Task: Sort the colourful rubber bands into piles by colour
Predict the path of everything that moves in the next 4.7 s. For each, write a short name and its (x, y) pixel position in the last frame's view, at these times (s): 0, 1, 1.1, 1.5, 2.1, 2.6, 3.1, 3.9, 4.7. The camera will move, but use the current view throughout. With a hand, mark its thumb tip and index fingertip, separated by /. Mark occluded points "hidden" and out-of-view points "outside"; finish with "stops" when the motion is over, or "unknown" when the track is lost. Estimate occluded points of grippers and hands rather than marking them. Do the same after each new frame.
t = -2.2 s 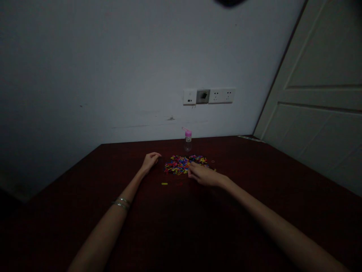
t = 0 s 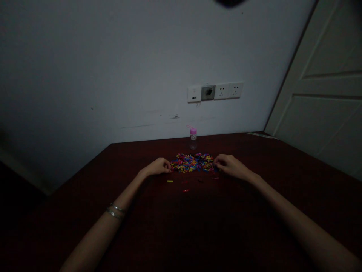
red rubber band: (171, 170) (194, 181) (195, 181) (192, 169) hidden hidden hidden hidden hidden
blue rubber band: hidden hidden hidden hidden hidden (217, 167) (222, 171) (226, 176) (229, 177)
left hand: (169, 171)/(170, 172) (192, 181)/(195, 182) (193, 181)/(196, 182) (191, 170)/(190, 171) (166, 155)/(166, 157) (168, 156)/(167, 158) stops
right hand: (218, 165)/(215, 165) (217, 165)/(214, 166) (217, 165)/(214, 166) (219, 164)/(216, 164) (219, 168)/(212, 164) (219, 167)/(216, 166) (225, 171)/(223, 171) (229, 176)/(226, 177) (232, 166)/(229, 167)

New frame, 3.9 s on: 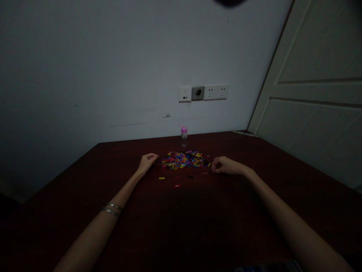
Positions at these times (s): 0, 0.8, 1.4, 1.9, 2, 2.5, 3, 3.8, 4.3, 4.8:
yellow rubber band: (209, 164) (209, 164) (209, 165) (209, 165) (209, 162) (191, 168) (186, 173) (162, 180) stops
left hand: (159, 156)/(158, 158) (159, 157)/(159, 158) (160, 157)/(159, 159) (159, 156)/(159, 159) (159, 155)/(159, 159) (186, 171)/(186, 170) (184, 174)/(185, 176) (162, 181)/(162, 180) (166, 170)/(164, 169) (163, 169)/(163, 170)
right hand: (216, 171)/(214, 173) (219, 162)/(217, 163) (211, 166)/(210, 164) (211, 164)/(212, 166) (210, 162)/(212, 163) (194, 167)/(195, 170) (191, 172)/(190, 173) (204, 159)/(203, 161) stops

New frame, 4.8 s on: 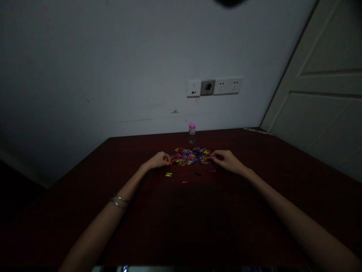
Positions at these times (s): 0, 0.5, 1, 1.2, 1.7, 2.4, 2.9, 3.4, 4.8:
red rubber band: (171, 161) (171, 161) (183, 171) (184, 173) stops
red rubber band: hidden hidden hidden hidden hidden (211, 165) (208, 161) (186, 176) (184, 178)
left hand: (169, 164)/(170, 165) (170, 163)/(171, 163) (183, 173)/(183, 173) (184, 175)/(184, 175) (181, 168)/(181, 168) (169, 157)/(168, 158) (168, 156)/(168, 158) (168, 157)/(168, 158) (168, 161)/(167, 162)
right hand: (212, 158)/(210, 160) (215, 157)/(213, 158) (215, 159)/(213, 159) (215, 160)/(213, 160) (216, 159)/(213, 158) (211, 165)/(212, 165) (208, 161)/(208, 162) (188, 176)/(188, 177) (223, 154)/(220, 154)

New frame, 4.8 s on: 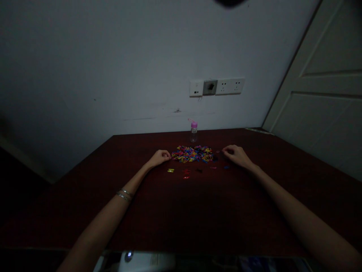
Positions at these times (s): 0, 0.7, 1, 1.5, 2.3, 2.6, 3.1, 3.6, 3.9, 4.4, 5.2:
black rubber band: hidden hidden hidden hidden hidden hidden (217, 157) (218, 156) (220, 157) (203, 166) (199, 171)
left hand: (171, 158)/(170, 159) (170, 155)/(170, 156) (170, 153)/(169, 154) (179, 161)/(178, 162) (180, 157)/(179, 161) (167, 148)/(167, 153) (167, 148)/(167, 153) (167, 148)/(167, 153) (167, 149)/(167, 153) (167, 149)/(167, 153) (172, 158)/(171, 158)
right hand: (225, 152)/(222, 153) (225, 152)/(222, 153) (225, 152)/(221, 153) (225, 153)/(221, 153) (219, 158)/(217, 156) (219, 157)/(218, 157) (218, 157)/(218, 158) (220, 156)/(219, 157) (221, 157)/(221, 158) (207, 165)/(206, 166) (207, 163)/(210, 166)

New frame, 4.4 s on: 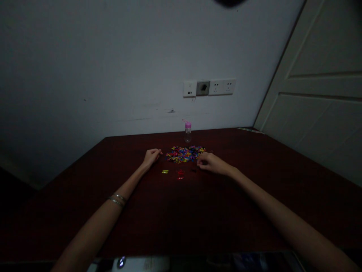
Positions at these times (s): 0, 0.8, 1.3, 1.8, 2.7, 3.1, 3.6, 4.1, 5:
blue rubber band: hidden (200, 163) (203, 160) (205, 157) (192, 160) (191, 165) (214, 153) (221, 167) (222, 169)
left hand: (161, 150)/(161, 155) (166, 159)/(165, 159) (166, 160)/(165, 160) (165, 159)/(165, 160) (185, 162)/(184, 164) (190, 166)/(189, 168) (172, 153)/(172, 154) (168, 153)/(168, 154) (168, 161)/(168, 160)
right hand: (201, 165)/(200, 166) (201, 163)/(203, 166) (205, 160)/(205, 162) (205, 157)/(206, 160) (197, 165)/(191, 159) (195, 167)/(191, 165) (216, 153)/(216, 155) (223, 167)/(223, 167) (219, 155)/(218, 156)

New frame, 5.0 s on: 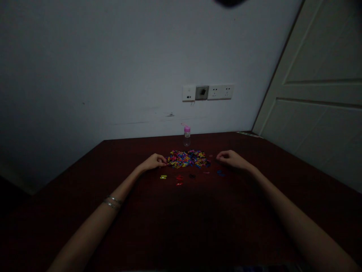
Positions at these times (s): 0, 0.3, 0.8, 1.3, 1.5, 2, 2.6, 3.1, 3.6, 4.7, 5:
pink rubber band: (166, 164) (165, 164) (162, 161) (200, 169) (207, 175) stops
pink rubber band: (211, 156) (211, 156) (211, 156) (211, 156) (211, 156) (211, 156) (211, 156) (213, 156) (207, 173) stops
left hand: (167, 165)/(167, 165) (166, 166)/(166, 166) (161, 161)/(161, 162) (197, 168)/(197, 170) (206, 175)/(205, 175) (185, 151)/(185, 153) (158, 147)/(159, 148) (158, 148)/(160, 149) (158, 148)/(160, 149) (163, 158)/(164, 160) (163, 163)/(164, 163)
right hand: (219, 160)/(217, 161) (218, 161)/(217, 162) (218, 160)/(216, 161) (218, 160)/(216, 162) (217, 160)/(216, 162) (216, 157)/(213, 155) (212, 157)/(212, 157) (214, 155)/(215, 157) (207, 172)/(208, 174) (212, 159)/(211, 162) (213, 160)/(212, 162)

